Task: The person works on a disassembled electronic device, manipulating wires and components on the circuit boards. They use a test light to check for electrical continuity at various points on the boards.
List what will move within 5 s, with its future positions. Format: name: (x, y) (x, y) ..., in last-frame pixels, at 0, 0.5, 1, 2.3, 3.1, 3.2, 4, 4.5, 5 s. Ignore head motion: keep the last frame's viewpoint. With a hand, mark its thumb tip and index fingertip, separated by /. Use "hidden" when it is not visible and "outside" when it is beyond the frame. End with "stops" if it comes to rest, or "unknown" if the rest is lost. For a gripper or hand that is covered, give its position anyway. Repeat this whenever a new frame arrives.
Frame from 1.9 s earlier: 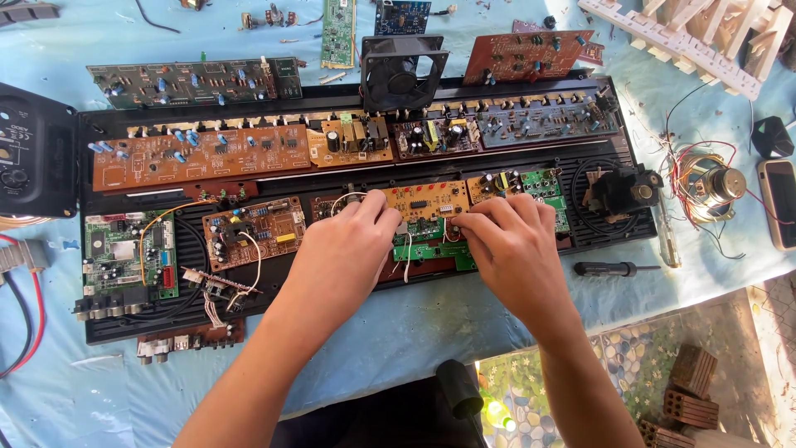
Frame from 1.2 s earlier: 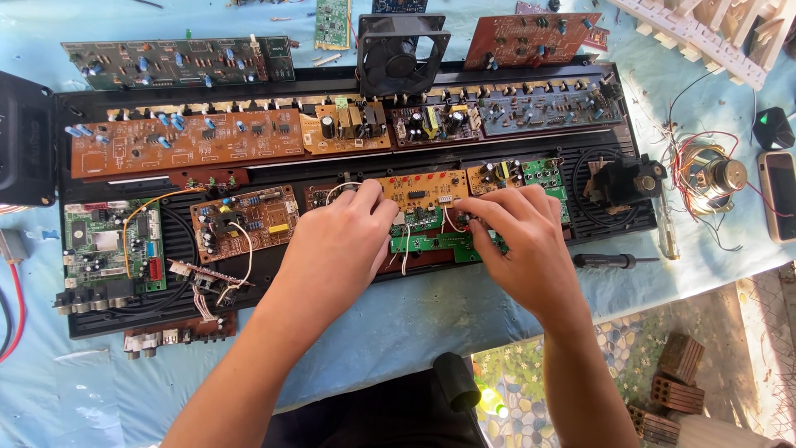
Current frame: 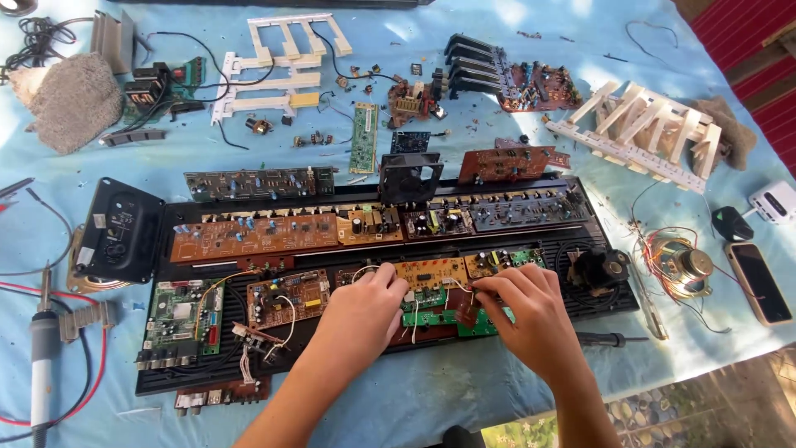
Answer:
right hand: (478, 299)/(476, 287) (480, 297)/(487, 302) (482, 296)/(486, 298) stops

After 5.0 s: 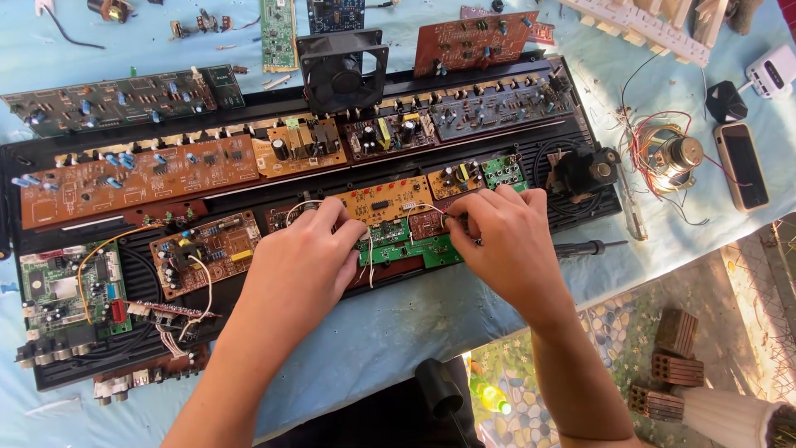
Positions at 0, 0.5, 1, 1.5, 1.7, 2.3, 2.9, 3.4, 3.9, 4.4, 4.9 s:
right hand: (453, 219)/(454, 219) (451, 220)/(453, 219) (452, 221)/(451, 217) (454, 220)/(452, 217) (453, 220)/(453, 219) (448, 221)/(453, 220) (412, 261)/(425, 244) (417, 258)/(425, 246) (423, 232)/(424, 214) (428, 226)/(431, 224) (437, 229)/(434, 220)

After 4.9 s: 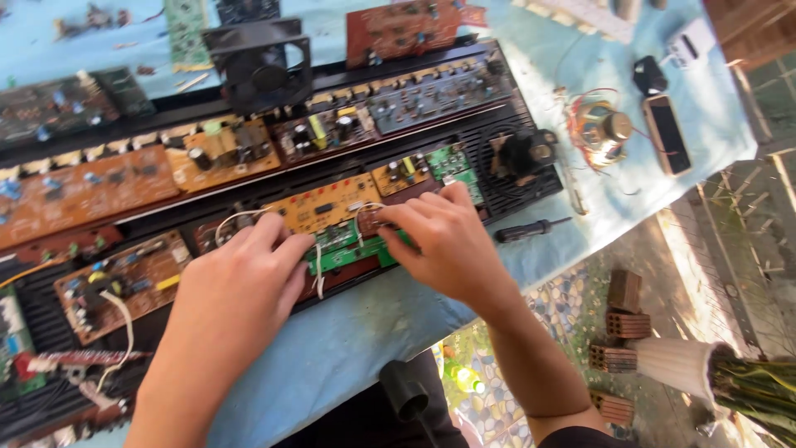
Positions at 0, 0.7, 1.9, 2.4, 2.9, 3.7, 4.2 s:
left hand: (302, 269)/(296, 258) (298, 240)/(284, 253) (294, 249)/(287, 272) (293, 261)/(294, 267) (304, 265)/(304, 270) (305, 261)/(305, 266) (296, 262)/(300, 265)
right hand: (382, 229)/(379, 220) (486, 227)/(478, 260) (503, 222)/(485, 222) (433, 215)/(428, 204) (422, 224)/(416, 209) (422, 228)/(453, 173) (382, 237)/(420, 135)

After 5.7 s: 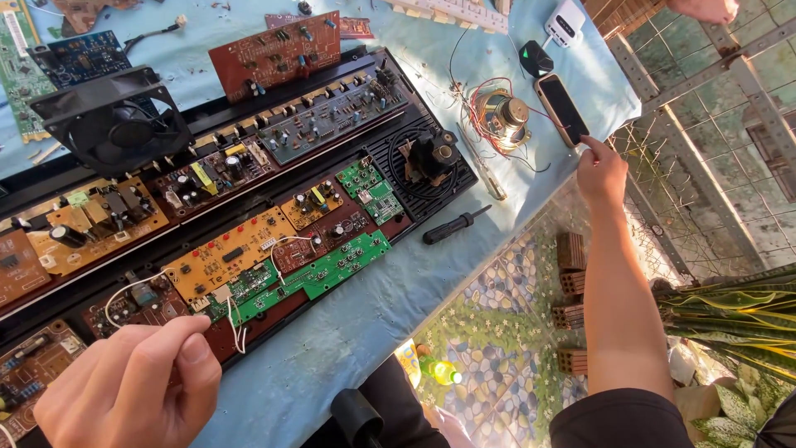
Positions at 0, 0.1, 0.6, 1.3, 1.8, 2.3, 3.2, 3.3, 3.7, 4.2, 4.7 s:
left hand: (187, 328)/(200, 321) (189, 329)/(201, 322) (185, 328)/(199, 325) (191, 332)/(208, 328) (192, 332)/(209, 328) (190, 331)/(207, 327) (189, 328)/(200, 330) (190, 331)/(197, 331) (187, 329)/(193, 330) (169, 337)/(181, 336) (188, 332)/(193, 330)
right hand: (593, 154)/(581, 138) (592, 151)/(578, 139) (563, 137)/(604, 113) (561, 143)/(610, 113) (562, 143)/(606, 118) (562, 146)/(604, 121) (564, 141)/(598, 122) (564, 142)/(604, 119) (601, 121)/(609, 104) (351, 248)/(358, 224) (330, 250)/(316, 245)

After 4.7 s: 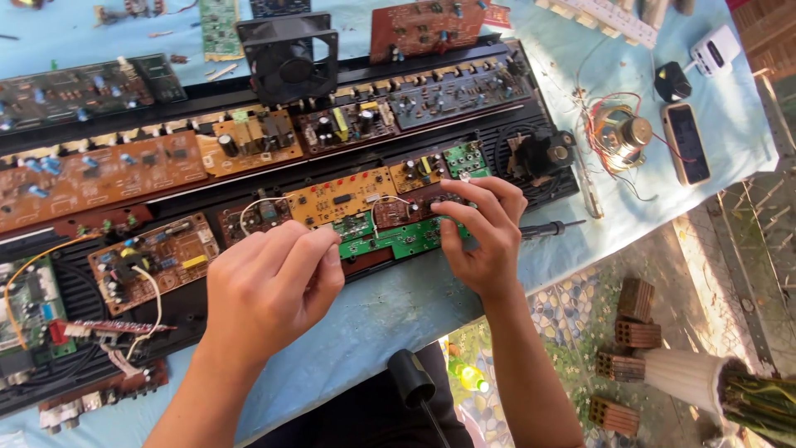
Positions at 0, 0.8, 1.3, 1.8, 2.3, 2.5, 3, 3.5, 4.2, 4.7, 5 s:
clear test light screwdriver: (586, 185) (586, 185) (586, 185) (586, 185) (586, 185) (586, 185) (586, 185) (589, 182) (595, 193) (494, 139) (507, 151)
left hand: (329, 247)/(329, 247) (326, 244)/(330, 245) (325, 244)/(331, 242) (324, 247)/(328, 248) (329, 250)/(333, 250) (332, 245)/(337, 250) (333, 250)/(340, 255) (342, 250)/(346, 254) stops
right hand: (444, 215)/(431, 208) (484, 199)/(503, 194) (496, 194)/(514, 205) (489, 206)/(492, 212) (494, 203)/(495, 206) (500, 203)/(502, 204) (617, 203)/(627, 191) (604, 206)/(615, 196) (657, 200)/(650, 193) (533, 132)/(550, 115) (550, 141)/(575, 123)

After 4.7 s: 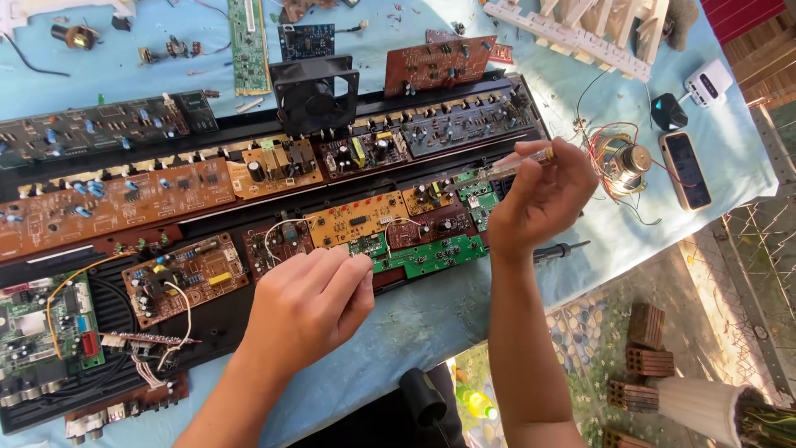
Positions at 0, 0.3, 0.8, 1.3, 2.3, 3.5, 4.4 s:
clear test light screwdriver: (504, 168) (515, 178) (519, 176) (511, 183) (523, 178) (456, 217) (455, 209)
left hand: (365, 269)/(362, 274) (362, 271)/(366, 275) (361, 270)/(367, 276) (361, 270)/(365, 277) (368, 269)/(362, 277) (474, 384)/(491, 375) (468, 411)/(444, 406)
right hand: (539, 162)/(555, 148) (555, 170)/(578, 154) (560, 172)/(581, 156) (542, 174)/(567, 166) (569, 178)/(586, 155) (503, 182)/(503, 161) (498, 170)/(497, 151)

